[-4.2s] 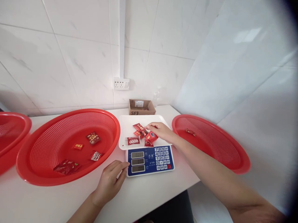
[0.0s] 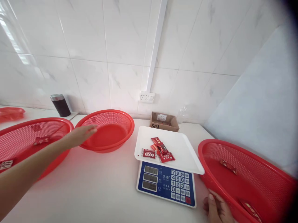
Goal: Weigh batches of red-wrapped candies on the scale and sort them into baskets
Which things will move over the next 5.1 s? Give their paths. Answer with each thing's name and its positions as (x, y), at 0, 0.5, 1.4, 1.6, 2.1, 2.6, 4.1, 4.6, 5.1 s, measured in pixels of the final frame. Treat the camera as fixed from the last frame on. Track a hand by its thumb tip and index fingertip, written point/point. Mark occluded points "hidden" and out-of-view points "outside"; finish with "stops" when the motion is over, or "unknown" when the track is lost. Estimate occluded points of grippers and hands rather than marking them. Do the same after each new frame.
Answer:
red plastic basket: (249, 180) (249, 180) (249, 180) (249, 180) (249, 180) (249, 180) (248, 183) (284, 175) (238, 126)
handful of red-wrapped candies: (162, 149) (162, 149) (162, 149) (166, 152) (165, 143) (135, 120) (127, 137) stops
left hand: (93, 130)/(95, 127) (126, 150)/(128, 143) (159, 151)/(158, 138) (175, 164)/(171, 147) (170, 148)/(165, 144) (140, 123)/(135, 123) unknown

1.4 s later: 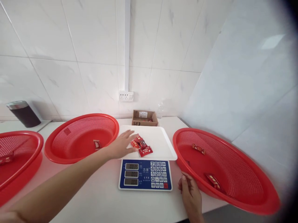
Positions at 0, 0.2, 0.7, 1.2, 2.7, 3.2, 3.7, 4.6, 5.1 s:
red plastic basket: (224, 168) (224, 168) (224, 168) (224, 168) (210, 160) (227, 148) (192, 115) (247, 141) (222, 169)
handful of red-wrapped candies: (142, 146) (145, 147) (145, 139) (113, 122) (107, 139) stops
left hand: (136, 148)/(137, 135) (152, 157)/(150, 142) (148, 143)/(145, 140) (118, 123)/(113, 124) unknown
right hand: (182, 175)/(181, 174) (183, 176)/(181, 175) (184, 177)/(181, 175) (184, 177)/(181, 175) (253, 177)/(273, 175) (287, 168)/outside (233, 127)/(243, 132) (283, 180)/outside (243, 204)/(237, 209)

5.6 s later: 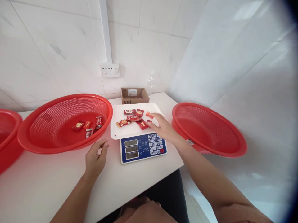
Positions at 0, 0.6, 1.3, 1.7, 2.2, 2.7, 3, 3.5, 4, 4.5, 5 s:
red candy with gold label: (140, 113) (138, 111) (136, 108) (123, 116) stops
small orange-red candy: (150, 115) (150, 115) (142, 108) (135, 115) stops
left hand: (106, 144)/(107, 141) (107, 144)/(108, 141) (108, 145)/(109, 142) (108, 145)/(109, 142) (109, 145)/(111, 142) (109, 145)/(111, 143) (109, 145)/(110, 142) (111, 147)/(112, 144) stops
right hand: (148, 123)/(147, 116) (132, 130)/(124, 126) (140, 112)/(138, 109) (136, 117)/(134, 112) (147, 128)/(142, 121) (148, 122)/(145, 116) (171, 117)/(169, 115) (207, 127)/(205, 126) (192, 126)/(198, 115) (126, 145)/(123, 135) (127, 122)/(126, 116)

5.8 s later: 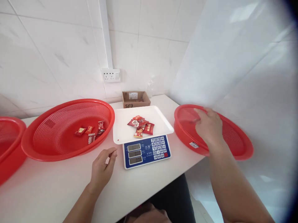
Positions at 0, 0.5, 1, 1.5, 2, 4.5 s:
long red candy with white script: hidden hidden (139, 124) (149, 118) (150, 121) (142, 124)
right hand: (199, 120)/(191, 110) (132, 129)/(129, 125) (143, 125)/(139, 123) (151, 117)/(148, 117) (147, 122)/(148, 119) (172, 146)/(171, 143)

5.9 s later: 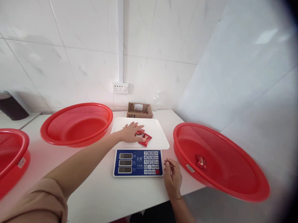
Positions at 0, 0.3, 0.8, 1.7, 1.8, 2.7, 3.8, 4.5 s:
dark red candy with round white logo: (128, 132) (128, 132) (128, 132) (128, 132) (128, 132) (128, 132) (127, 130) (85, 132)
left hand: (145, 141)/(143, 127) (147, 143)/(148, 135) (116, 122)/(118, 122) (101, 145)/(102, 142) (101, 145)/(102, 142) (101, 145)/(104, 144) (128, 132)/(129, 127) (131, 144)/(132, 137)
right hand: (167, 163)/(166, 159) (168, 163)/(166, 159) (169, 164)/(168, 160) (157, 148)/(155, 144) (153, 143)/(148, 139) (140, 136)/(137, 135) (171, 159)/(171, 156) (170, 161)/(170, 158)

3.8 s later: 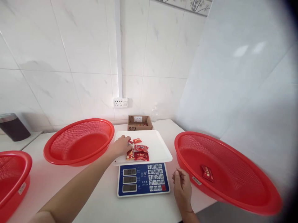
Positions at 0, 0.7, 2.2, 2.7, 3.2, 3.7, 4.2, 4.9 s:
red plastic basket: (225, 171) (225, 171) (225, 171) (225, 171) (225, 171) (225, 171) (214, 165) (191, 123)
red plastic basket: (80, 142) (80, 142) (80, 142) (80, 142) (80, 142) (80, 142) (83, 147) (73, 147)
dark red candy with round white logo: (129, 143) (88, 148) stops
red and gold candy: (130, 154) (132, 154) hidden hidden (74, 161) stops
small orange-red candy: (137, 141) (137, 141) (119, 126) (90, 134) (83, 143) (77, 153) stops
left hand: (131, 146)/(131, 140) (135, 158)/(135, 151) (120, 131)/(121, 127) (93, 133)/(92, 130) unknown
right hand: (176, 172)/(176, 169) (176, 174)/(175, 171) (175, 174)/(173, 172) (176, 176)/(175, 173) (195, 169)/(196, 165) (215, 184)/(215, 190) (215, 183)/(211, 186) (190, 151)/(193, 158)

